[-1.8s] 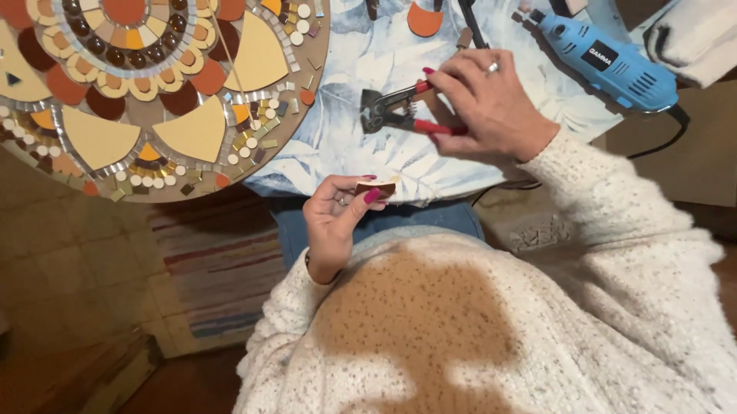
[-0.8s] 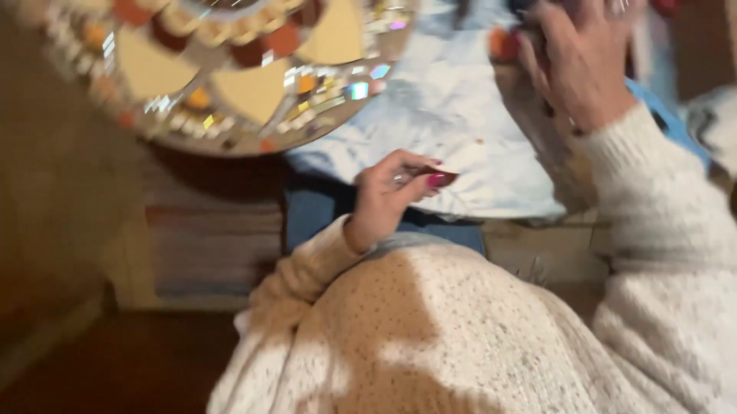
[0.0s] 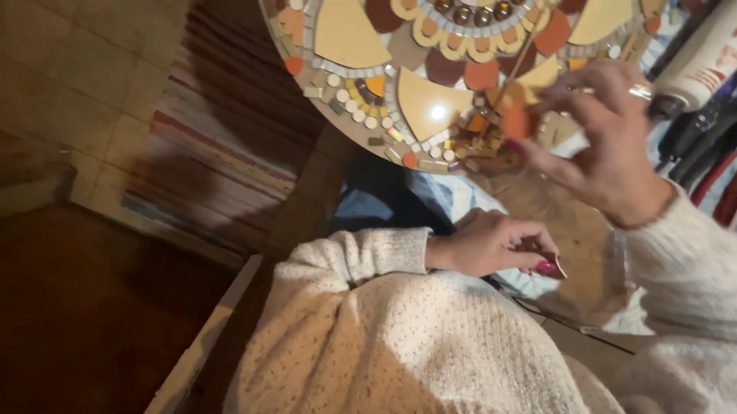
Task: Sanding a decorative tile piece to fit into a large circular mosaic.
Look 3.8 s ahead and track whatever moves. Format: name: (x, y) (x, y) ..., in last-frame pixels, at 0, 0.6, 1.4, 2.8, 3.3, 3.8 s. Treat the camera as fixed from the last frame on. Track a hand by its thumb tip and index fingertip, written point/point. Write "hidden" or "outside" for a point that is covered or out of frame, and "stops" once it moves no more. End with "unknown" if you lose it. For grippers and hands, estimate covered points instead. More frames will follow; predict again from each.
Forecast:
dark brown tile piece: (553, 267) (550, 258) (562, 271) (565, 240) (584, 187) (562, 140)
orange petal-shaped tile: (516, 118) (412, 53) outside stops
black marker pen: (691, 216) (691, 216) (691, 216) outside outside outside
left hand: (537, 265)/(548, 256) (540, 258)/(549, 248) (551, 268)/(563, 256) (562, 243)/(567, 230) (571, 190)/(585, 174) (551, 147)/(557, 130)
right hand: (514, 141)/(540, 115) (400, 75)/(422, 41) unknown

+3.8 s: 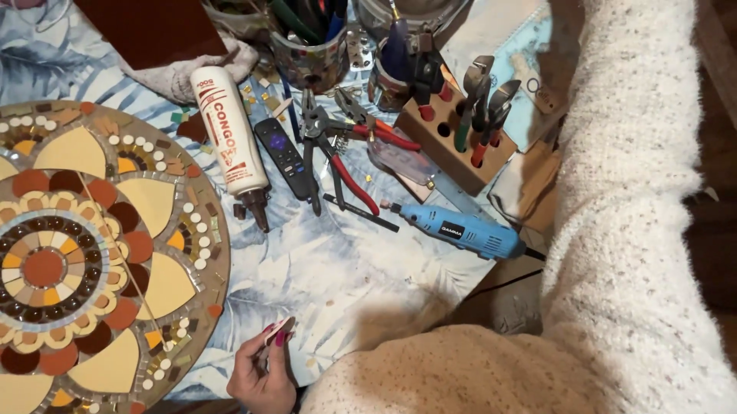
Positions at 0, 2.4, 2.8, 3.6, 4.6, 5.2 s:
dark brown tile piece: (280, 330) (308, 322) (295, 351) (346, 343) (351, 312) (351, 314)
white sandpaper sheet: hidden hidden hidden (381, 298) (374, 298) (371, 285)
left hand: (279, 342)/(269, 334) (309, 325)/(306, 319) (294, 353)/(284, 347) (352, 355)/(334, 334) (386, 379)/(378, 358) (376, 370)/(377, 350)

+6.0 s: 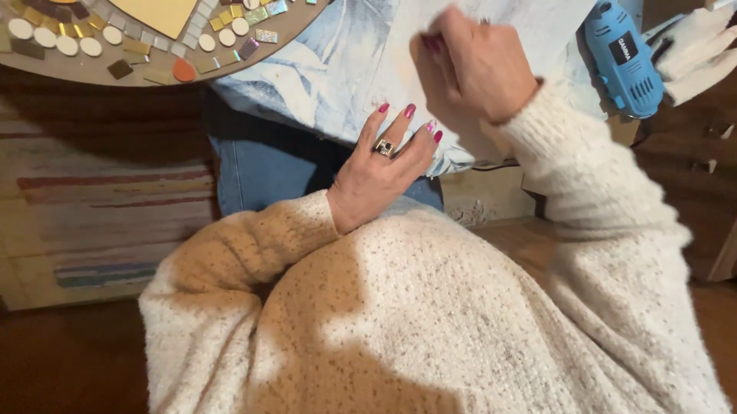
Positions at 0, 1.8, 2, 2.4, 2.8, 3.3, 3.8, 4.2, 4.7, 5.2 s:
dark brown tile piece: (430, 44) (440, 40) (478, 132) (483, 127) (488, 122) (457, 103) (482, 123) (502, 138) (496, 132) (414, 14)
white sandpaper sheet: (478, 63) (479, 62) (464, 62) (467, 61) (465, 61) (462, 59) (460, 65) (464, 68) (462, 69) (469, 62)
right hand: (429, 44)/(441, 40) (438, 35)/(455, 31) (486, 131)/(489, 119) unknown

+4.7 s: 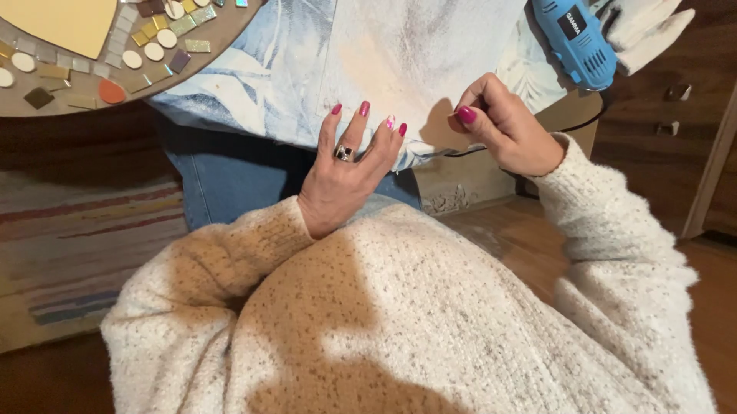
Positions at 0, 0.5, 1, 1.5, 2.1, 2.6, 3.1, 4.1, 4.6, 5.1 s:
dark brown tile piece: (458, 120) (362, 7) (422, 101) (424, 115) (421, 94) (358, 6) (467, 123) (425, 92) (402, 75) (453, 142)
white sandpaper sheet: (417, 60) (423, 52) (414, 45) (416, 40) (414, 41) (413, 51) (411, 52) (421, 52) (419, 40) (408, 55)
right hand: (463, 113)/(466, 110) (366, 6)/outside (422, 99)/(427, 88) (429, 105)/(435, 104) (424, 97)/(435, 89) (364, 6)/outside (474, 113)/(473, 110) unknown

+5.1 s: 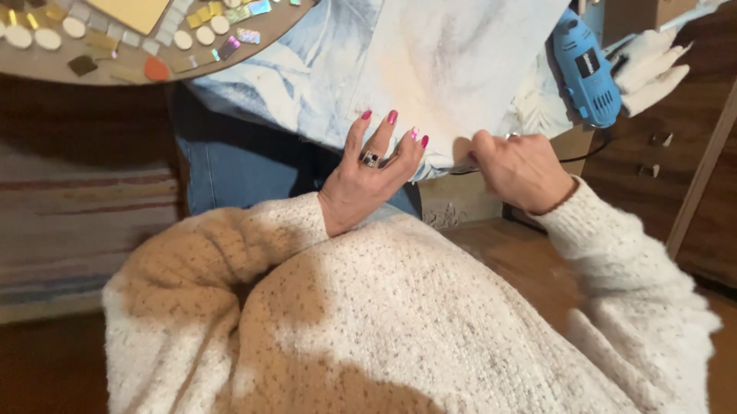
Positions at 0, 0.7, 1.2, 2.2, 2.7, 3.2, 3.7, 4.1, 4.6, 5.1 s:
dark brown tile piece: (472, 155) (480, 141) (422, 27) (420, 15) (492, 134) (482, 128) (427, 22) (465, 132) (430, 62) (488, 128)
right hand: (479, 148)/(485, 145) (484, 136)/(485, 131) (426, 27)/(435, 16) (435, 30)/(425, 17) (501, 139)/(498, 128) (490, 134)/(490, 127) (443, 32)/(429, 25) (477, 132)/(471, 130) (434, 78)/(435, 64) (499, 133)/(495, 121)

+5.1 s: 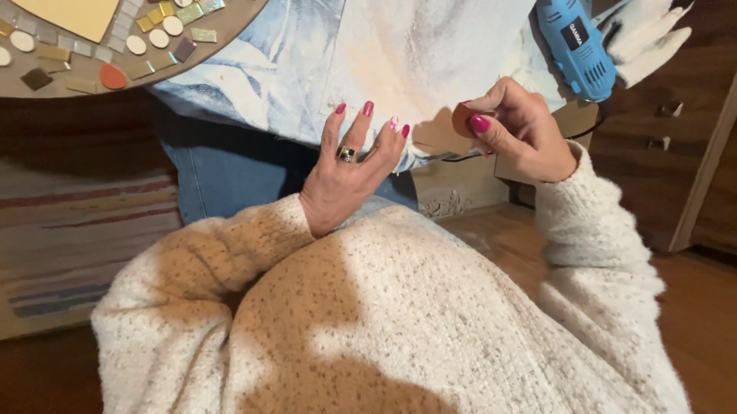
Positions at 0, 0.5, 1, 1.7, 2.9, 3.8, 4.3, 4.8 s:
dark brown tile piece: (465, 120) (448, 114) (394, 41) (387, 19) (422, 70) (387, 1) (467, 122) (474, 118)
left hand: (386, 141)/(400, 127) (381, 141)/(400, 127) (371, 146)/(399, 128) (372, 145)/(401, 127) (369, 146)/(401, 129) (371, 142)/(397, 126) (370, 146)/(403, 126) (372, 157)/(401, 127)
right hand: (477, 123)/(472, 112) (461, 113)/(456, 105) (408, 47)/(406, 39) (404, 29)/(396, 27) (433, 75)/(434, 61) (410, 14)/(394, 8) (495, 127)/(480, 116) (486, 124)/(486, 115)

